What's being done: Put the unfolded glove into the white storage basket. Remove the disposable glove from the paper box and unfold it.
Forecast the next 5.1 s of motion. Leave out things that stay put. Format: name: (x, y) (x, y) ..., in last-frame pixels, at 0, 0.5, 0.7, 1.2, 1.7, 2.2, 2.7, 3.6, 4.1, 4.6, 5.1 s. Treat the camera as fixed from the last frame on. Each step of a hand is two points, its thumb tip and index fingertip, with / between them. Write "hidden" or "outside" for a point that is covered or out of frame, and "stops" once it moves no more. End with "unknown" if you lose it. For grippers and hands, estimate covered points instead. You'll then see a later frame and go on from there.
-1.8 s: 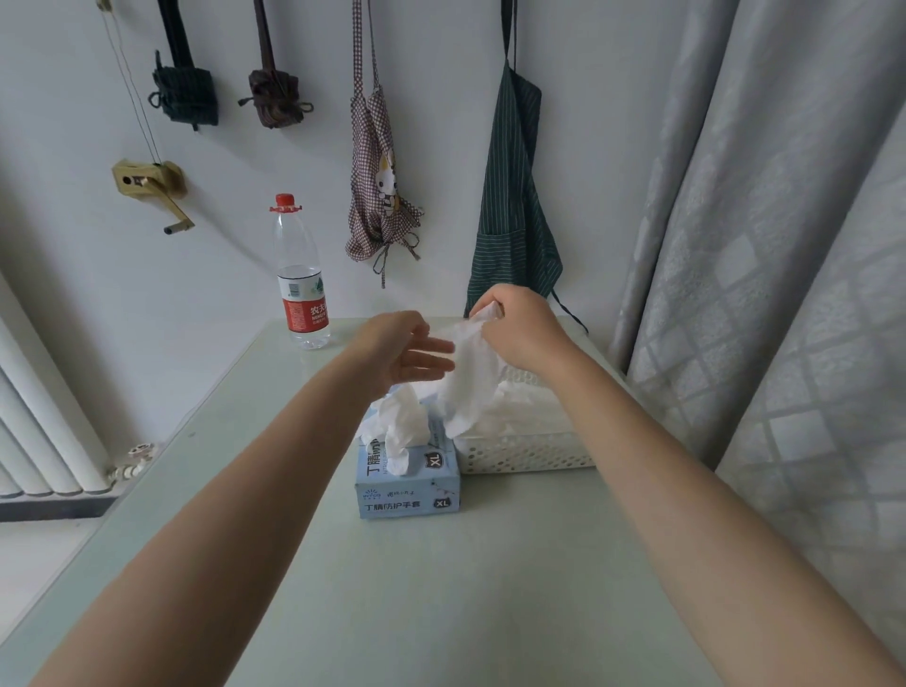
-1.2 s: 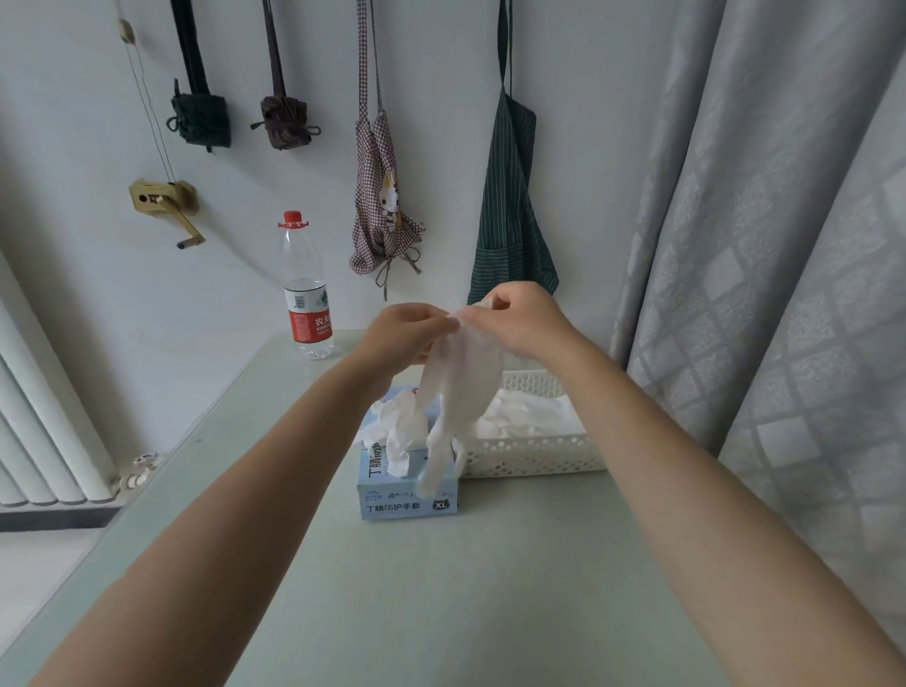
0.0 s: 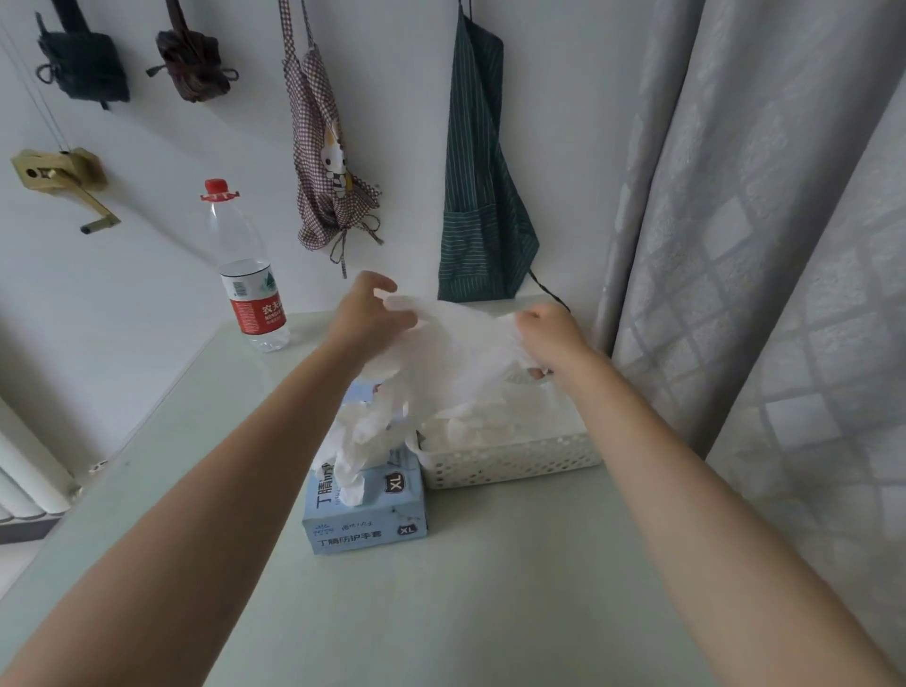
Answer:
white disposable glove: (450, 357) (543, 398) (549, 403) (383, 477) stops
white disposable glove: hidden hidden hidden (350, 440) (363, 392) (348, 395) (408, 363) (416, 419) (381, 385) (396, 429) (399, 417)
left hand: (410, 316)/(396, 294) (501, 411)/(494, 388) (500, 413)/(494, 381) (347, 362)/(359, 367) (351, 362)/(342, 382) (328, 311)/(350, 335) (371, 349)/(366, 355) (392, 381)/(420, 362) (385, 318)/(381, 327) (389, 384)/(391, 392) (381, 366)/(383, 374)
right hand: (525, 316)/(520, 334) (578, 356)/(578, 350) (573, 366)/(575, 356) (343, 408)/(364, 392) (390, 331)/(384, 339) (380, 340)/(378, 344) (428, 311)/(421, 321) (398, 321)/(407, 330) (426, 300)/(437, 316) (418, 335)/(440, 359) (424, 372)/(414, 377)

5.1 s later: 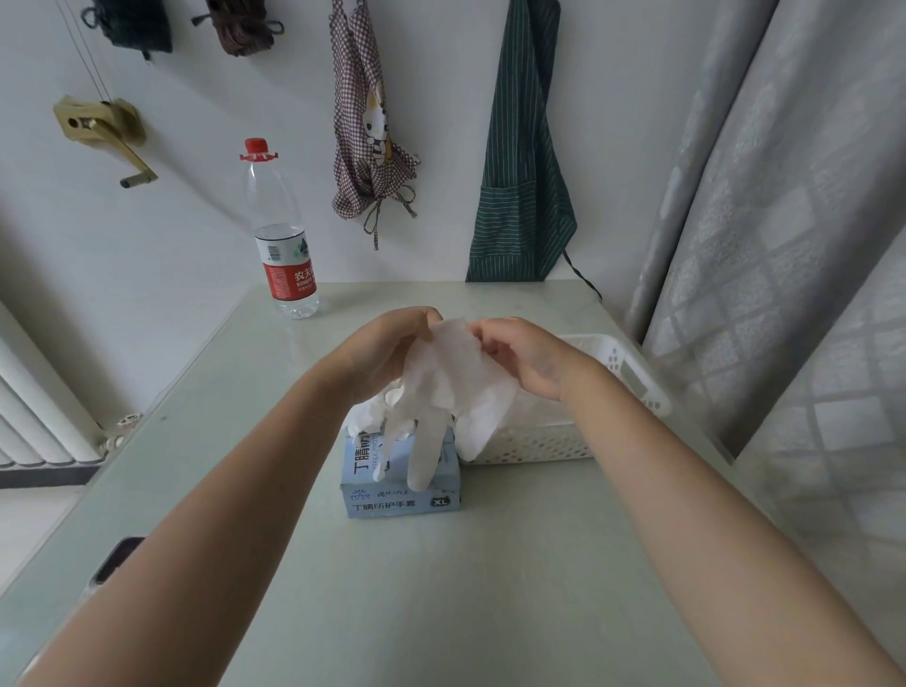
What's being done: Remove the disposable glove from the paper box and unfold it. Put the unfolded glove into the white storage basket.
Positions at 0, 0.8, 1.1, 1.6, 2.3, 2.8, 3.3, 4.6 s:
white disposable glove: (450, 390) (423, 391) (457, 369) (507, 380) (562, 393) (542, 401) stops
white disposable glove: hidden hidden hidden hidden hidden (385, 416) (362, 397) (436, 372)
left hand: (429, 338)/(432, 345) (419, 343)/(421, 348) (425, 365)/(430, 374) (447, 311)/(447, 295) (530, 382)/(518, 354) (397, 383)/(399, 377) (380, 388)/(379, 369) (404, 341)/(413, 352)
right hand: (470, 347)/(457, 352) (477, 320)/(477, 325) (490, 266)/(501, 297) (569, 335)/(562, 350) (610, 355)/(599, 348) (398, 398)/(406, 385) (414, 332)/(411, 337) (485, 263)/(498, 288)

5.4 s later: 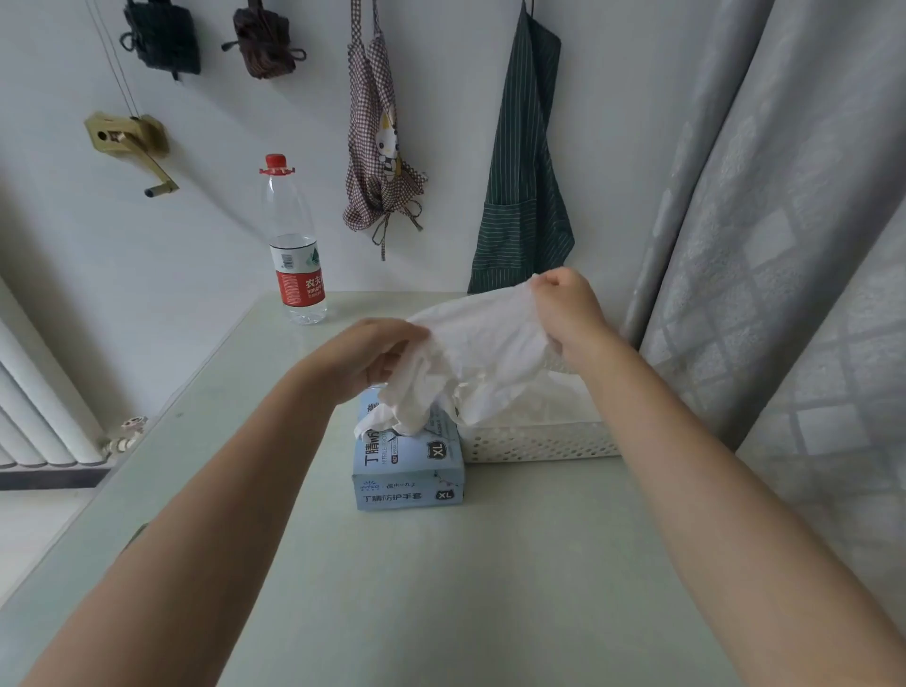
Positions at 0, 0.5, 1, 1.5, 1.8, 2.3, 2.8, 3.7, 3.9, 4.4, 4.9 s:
white disposable glove: (474, 351) (533, 375) (568, 385) (564, 381) (576, 384) (516, 392) (516, 392) (516, 392) (516, 392) (516, 392) hidden
white disposable glove: hidden hidden hidden hidden hidden hidden (399, 394) (391, 352) (396, 328) (493, 334) (520, 371)
left hand: (427, 336)/(428, 347) (503, 342)/(496, 327) (542, 380)/(531, 362) (505, 422)/(521, 369) (546, 381)/(545, 355) (461, 324)/(463, 328) (396, 358)/(405, 365) (355, 286)/(358, 303) (342, 286)/(349, 297) (460, 355)/(451, 367) (470, 328)/(468, 326)
right hand: (540, 274)/(533, 290) (591, 341)/(590, 346) (592, 361)/(594, 358) (611, 361)/(604, 350) (611, 366)/(602, 349) (506, 342)/(504, 350) (411, 356)/(413, 364) (444, 351)/(440, 352) (460, 298)/(461, 314) (538, 255)/(548, 267) (585, 338)/(574, 349)

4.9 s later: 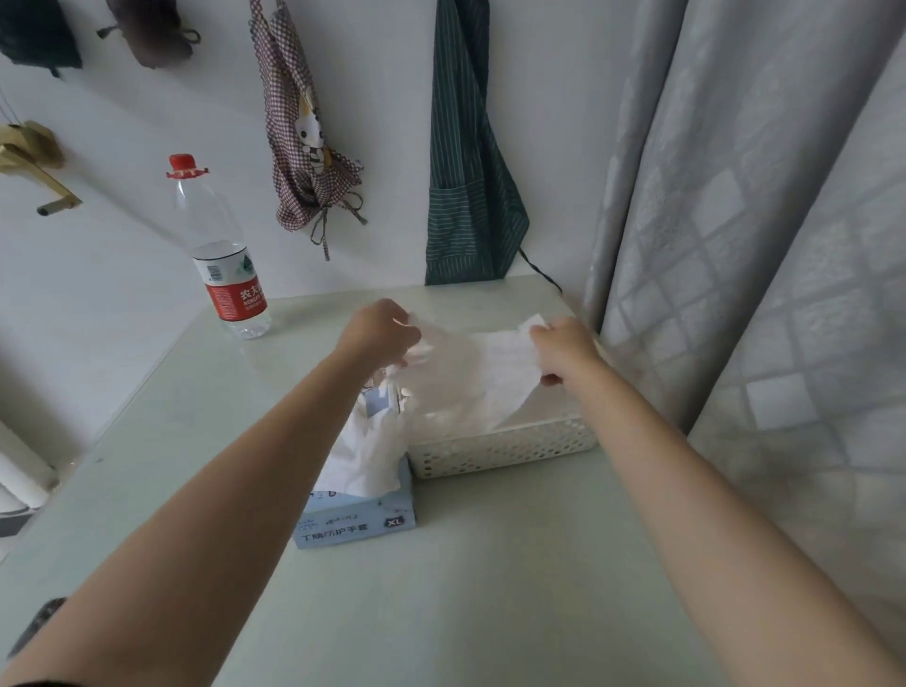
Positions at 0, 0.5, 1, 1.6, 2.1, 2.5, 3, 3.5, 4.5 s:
white disposable glove: (467, 377) (519, 390) (464, 411) (464, 411) (464, 411) (464, 411) (464, 411) (464, 411) hidden
white disposable glove: (364, 450) (364, 450) (364, 450) (345, 420) (356, 431) (346, 409) (392, 383) (402, 371) (509, 398)
left hand: (412, 333)/(410, 330) (498, 397)/(491, 369) (406, 352)/(419, 353) (351, 379)/(347, 379) (354, 383)/(374, 372) (337, 340)/(340, 342) (379, 365)/(385, 366) (373, 328)/(379, 341) (504, 379)/(496, 353)
right hand: (538, 331)/(529, 343) (575, 342)/(577, 341) (441, 356)/(443, 361) (359, 361)/(352, 352) (363, 374)/(345, 350) (371, 360)/(372, 345) (391, 285)/(390, 297) (478, 291)/(482, 313) (547, 355)/(539, 343)

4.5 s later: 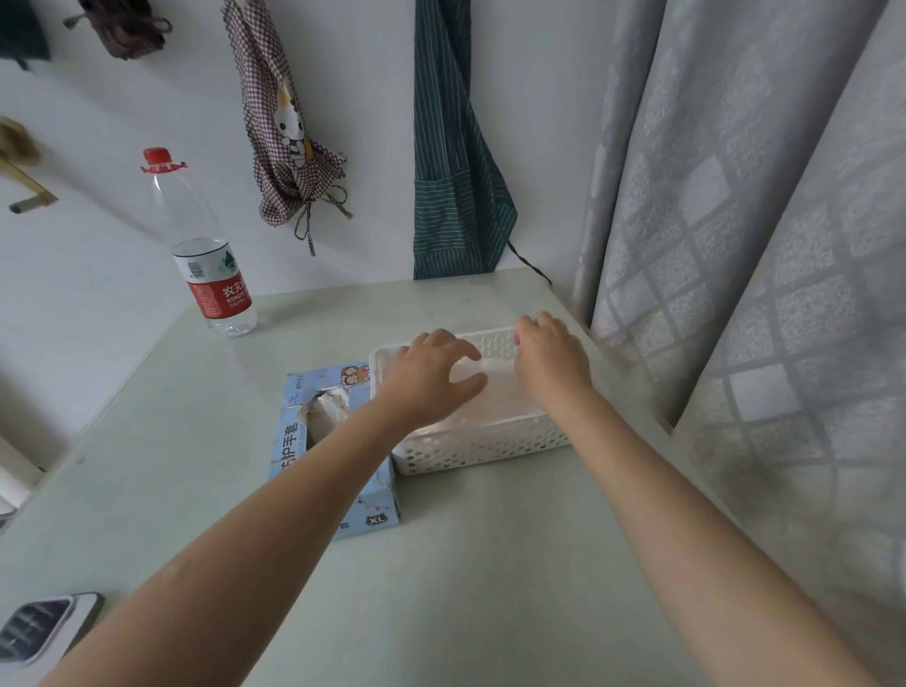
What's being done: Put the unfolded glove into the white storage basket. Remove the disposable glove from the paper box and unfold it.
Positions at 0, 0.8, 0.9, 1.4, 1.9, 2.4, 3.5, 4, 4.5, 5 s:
white disposable glove: (491, 392) (454, 403) stops
white disposable glove: (326, 414) (320, 427) (314, 430) (302, 421) (289, 428) (311, 427) (309, 412) (308, 402) (267, 371) (301, 385)
left hand: (485, 373)/(478, 347) (293, 397)/(301, 385) (290, 409)/(295, 396) (281, 427)/(289, 404) (281, 428)/(290, 404) (332, 412)/(328, 413) (343, 446)/(326, 395) (321, 407)/(315, 386) (318, 420)/(320, 437) (376, 361)/(378, 361)
right hand: (531, 348)/(523, 336) (329, 392)/(335, 396) (319, 405)/(330, 396) (334, 384)/(331, 395) (351, 408)/(347, 391) (349, 395)/(340, 395) (354, 384)/(343, 386) (372, 354)/(364, 359) (358, 262)/(370, 291) (360, 224)/(372, 250)

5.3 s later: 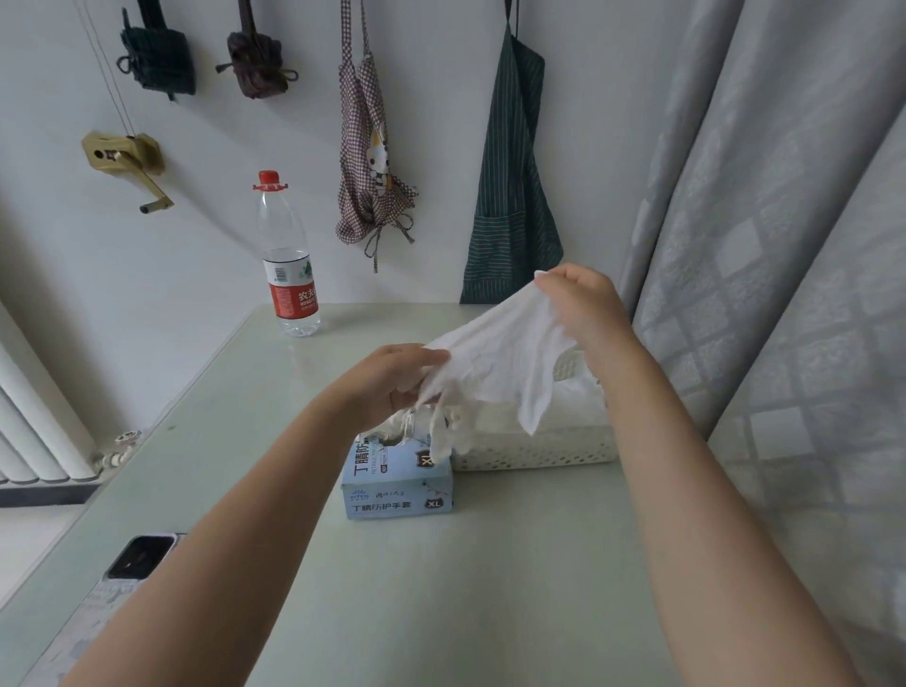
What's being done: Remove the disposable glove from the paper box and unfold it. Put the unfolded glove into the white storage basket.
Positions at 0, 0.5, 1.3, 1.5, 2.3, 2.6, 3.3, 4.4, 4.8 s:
white disposable glove: (495, 360) (529, 376) (558, 392) (506, 397) (506, 397) (506, 397) hidden hidden hidden
white disposable glove: (396, 428) (396, 428) (396, 428) (396, 428) (391, 394) (410, 372) (456, 390) (511, 386) (549, 395)
left hand: (446, 361)/(451, 375) (460, 332)/(469, 331) (543, 400)/(526, 363) (466, 343)/(467, 343) (393, 366)/(388, 358) (388, 358)/(386, 360) (430, 321)/(439, 338) (461, 324)/(466, 330) (527, 400)/(528, 388)
right hand: (538, 273)/(544, 294) (575, 352)/(580, 360) (576, 361)/(594, 351) (521, 348)/(520, 352) (421, 333)/(418, 328) (451, 299)/(446, 299) (405, 343)/(421, 325) (582, 351)/(581, 355) (605, 356)/(600, 354)

